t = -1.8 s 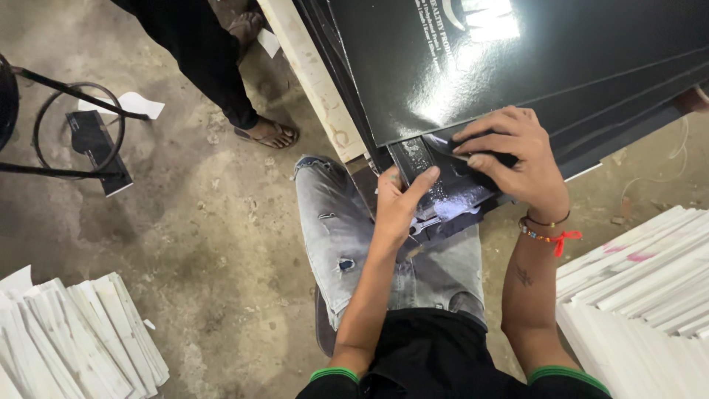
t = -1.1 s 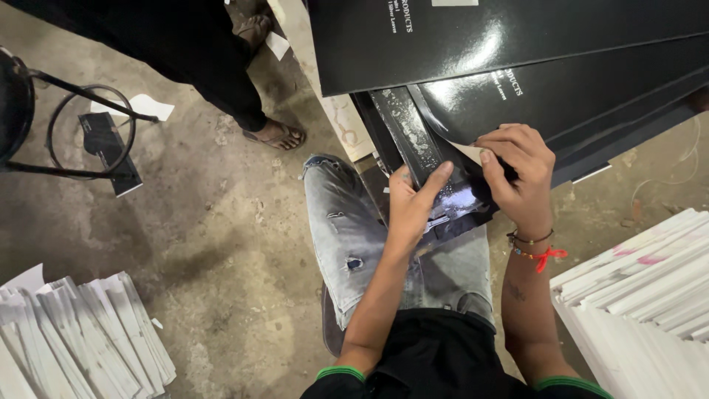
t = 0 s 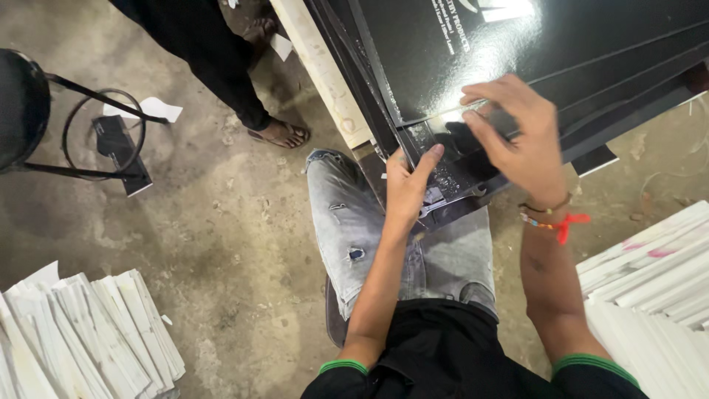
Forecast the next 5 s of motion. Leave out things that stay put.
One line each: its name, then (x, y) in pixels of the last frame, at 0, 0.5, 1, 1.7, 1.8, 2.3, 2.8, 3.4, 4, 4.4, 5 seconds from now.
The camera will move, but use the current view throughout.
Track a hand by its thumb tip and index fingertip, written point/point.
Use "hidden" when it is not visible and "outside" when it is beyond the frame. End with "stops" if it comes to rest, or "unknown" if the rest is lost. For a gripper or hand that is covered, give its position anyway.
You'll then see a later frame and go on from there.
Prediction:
glossy black printed sheet: (576, 86) (565, 93) (549, 92) (548, 36) (559, 28) (501, 47) (500, 57) (500, 57) (500, 57) hidden hidden
glossy black printed sheet: hidden hidden hidden hidden hidden hidden (551, 101) (544, 105) (538, 85) (529, 75) (478, 62)
left hand: (438, 150)/(441, 144) (441, 155)/(442, 153) (445, 152)/(443, 156) (447, 156)/(447, 154) (448, 155)/(447, 157) (443, 161)/(443, 155) (442, 152)/(447, 155) (445, 158)/(449, 155) (459, 154)/(460, 149) (441, 165)/(446, 163) (440, 162)/(447, 152)
right hand: (467, 116)/(465, 92) (462, 160)/(471, 135) (483, 125)/(484, 128) (508, 77)/(506, 91) (502, 65)/(499, 74) (398, 144)/(393, 127) (458, 180)/(474, 130) (475, 153)/(474, 130) (462, 164)/(475, 132) (481, 146)/(479, 130) (416, 125)/(407, 102)

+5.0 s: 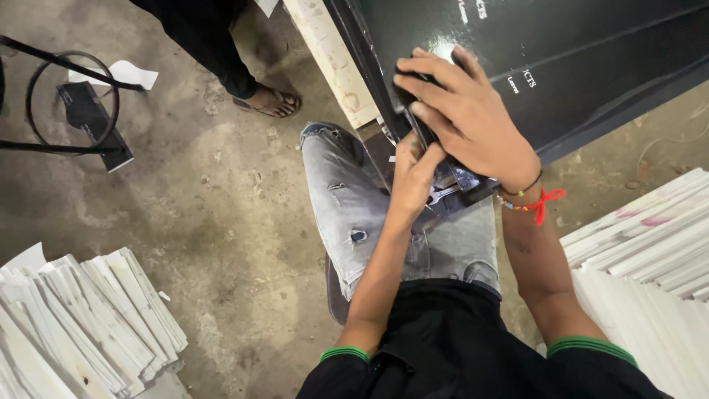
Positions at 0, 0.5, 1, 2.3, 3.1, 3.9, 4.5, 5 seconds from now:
glossy black printed sheet: (487, 31) (472, 45) (472, 45) hidden hidden hidden hidden hidden
glossy black printed sheet: (565, 83) (542, 87) (546, 93) (572, 58) (457, 59) (457, 59) hidden hidden
glossy black printed sheet: hidden hidden hidden hidden (514, 93) (536, 77) (521, 62) (487, 61)
left hand: (443, 142)/(450, 132) (455, 135)/(458, 126) (423, 118)/(432, 132) (450, 144)/(454, 139) (453, 135)/(452, 129) (436, 142)/(446, 145) (448, 152)/(448, 144) (443, 148)/(446, 137)
right hand: (420, 104)/(409, 78) (453, 195)/(471, 151) (483, 159)/(478, 152) (551, 115)/(552, 96) (469, 177)/(475, 129) (501, 139)/(488, 129) (523, 115)/(514, 122) (439, 129)/(428, 119)

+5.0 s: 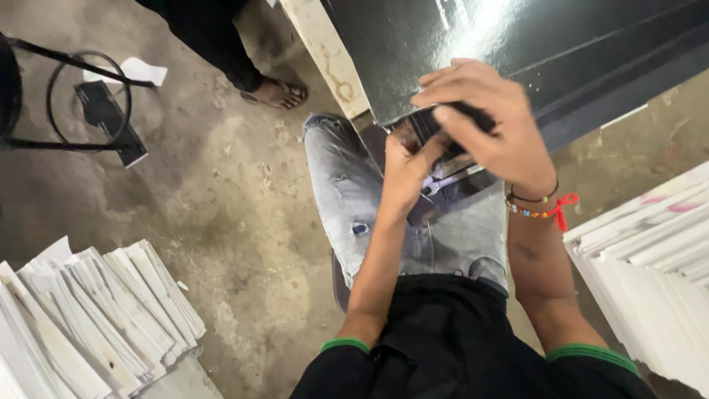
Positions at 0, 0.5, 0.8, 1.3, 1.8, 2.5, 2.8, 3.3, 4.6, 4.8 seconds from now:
glossy black printed sheet: hidden (566, 66) (566, 66) (549, 62) (530, 54) (581, 7) (494, 33) (433, 19) hidden hidden
glossy black printed sheet: hidden hidden hidden hidden hidden hidden hidden (501, 91) outside outside
left hand: (446, 134)/(449, 122) (448, 129)/(449, 121) (451, 135)/(448, 123) (462, 132)/(459, 118) (468, 117)/(463, 116) (451, 123)/(451, 120) (449, 128)/(451, 118) (456, 128)/(455, 118) (418, 110)/(427, 122) (434, 122)/(440, 115)
right hand: (437, 116)/(425, 106) (487, 146)/(482, 144) (503, 129)/(506, 123) (477, 132)/(490, 102) (473, 146)/(489, 108) (551, 25)/(546, 33) (414, 97)/(406, 88) (532, 77)/(521, 74) (506, 107)/(500, 79) (513, 104)/(505, 76)

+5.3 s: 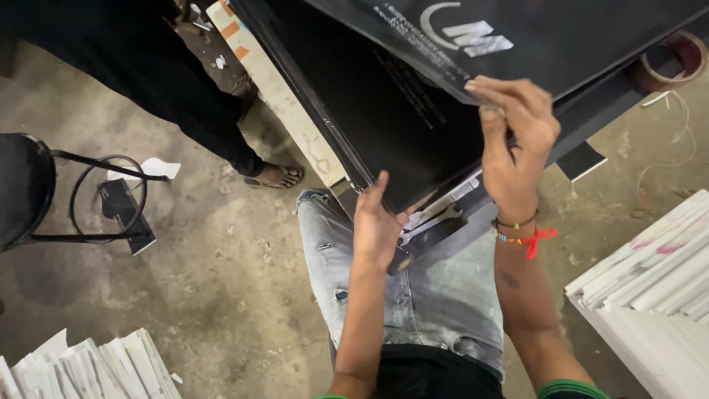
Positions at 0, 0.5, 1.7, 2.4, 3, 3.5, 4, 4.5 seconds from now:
glossy black printed sheet: (510, 33) (440, 61) outside hidden hidden hidden hidden hidden
glossy black printed sheet: (410, 116) (410, 116) (486, 72) (429, 14) (430, 21) (430, 21) (430, 21) hidden
glossy black printed sheet: hidden hidden hidden hidden (468, 143) (481, 130) (460, 110) (425, 42)
left hand: (382, 173)/(403, 167) (394, 175)/(403, 170) (392, 179)/(402, 178) (383, 182)/(395, 176) (374, 176)/(380, 170) (364, 182)/(394, 182) (389, 190)/(394, 196) (400, 181)/(406, 184)
right hand: (479, 105)/(471, 90) (409, 151)/(406, 145) (440, 165)/(436, 150) (379, 158)/(374, 153) (412, 191)/(411, 162) (422, 185)/(421, 165) (434, 168)/(428, 157) (450, 107)/(442, 108)

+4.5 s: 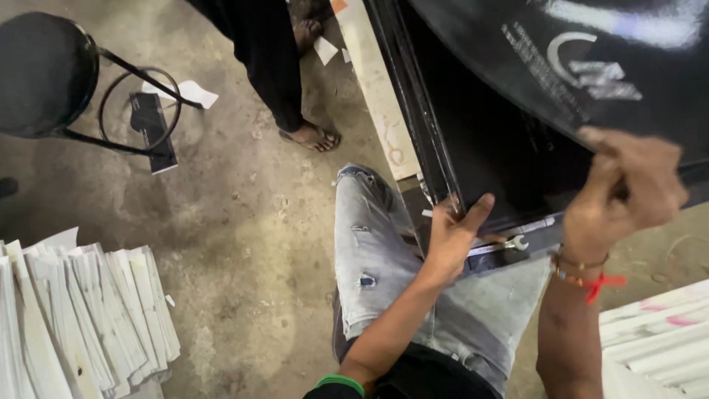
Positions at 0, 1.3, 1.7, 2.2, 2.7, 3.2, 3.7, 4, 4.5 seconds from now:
glossy black printed sheet: (598, 61) outside outside outside hidden hidden hidden hidden hidden
glossy black printed sheet: hidden (605, 156) (608, 151) (617, 110) outside outside (605, 28) stops
glossy black printed sheet: hidden hidden hidden hidden hidden (664, 145) (602, 145) (597, 160) (579, 140)
left hand: (488, 195)/(491, 200) (473, 198)/(486, 202) (474, 215)/(497, 185) (484, 198)/(472, 196) (487, 199)/(490, 188) (478, 195)/(482, 181) (477, 191)/(472, 186) (481, 195)/(477, 189) (453, 195)/(472, 202)
right hand: (602, 140)/(591, 138) (523, 201)/(528, 186) (528, 199)/(531, 186) (536, 191)/(539, 167) (550, 176)/(537, 148) (460, 172)/(450, 141) (501, 208)/(506, 176) (507, 206)/(508, 178) (512, 206)/(513, 177)

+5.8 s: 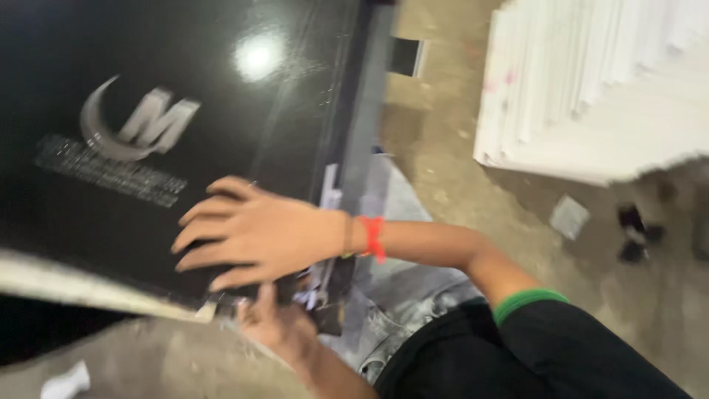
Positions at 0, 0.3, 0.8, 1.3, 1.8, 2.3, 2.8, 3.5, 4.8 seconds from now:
glossy black printed sheet: (166, 111) (213, 112) (213, 112) (213, 112) hidden hidden hidden hidden hidden
glossy black printed sheet: hidden (310, 146) (284, 176) (252, 169) (154, 204) (155, 214) (119, 211) (119, 211) hidden
glossy black printed sheet: hidden hidden hidden hidden (221, 245) (221, 245) (296, 174) (290, 182) (82, 91)
left hand: (271, 287)/(251, 289) (266, 291)/(263, 289) (257, 283)/(263, 275) (268, 282)/(279, 279) (270, 260)/(261, 244) (270, 262)/(258, 250) (266, 257)/(262, 252) (257, 269)/(258, 251) (256, 263)/(262, 259)
right hand: (217, 290)/(185, 266) (241, 277)/(215, 258) (291, 257)/(261, 236) (303, 219)/(271, 222) (252, 182)/(199, 187) (232, 240)/(227, 234) (292, 258)/(260, 220) (290, 226)/(261, 219) (202, 224)/(163, 224)

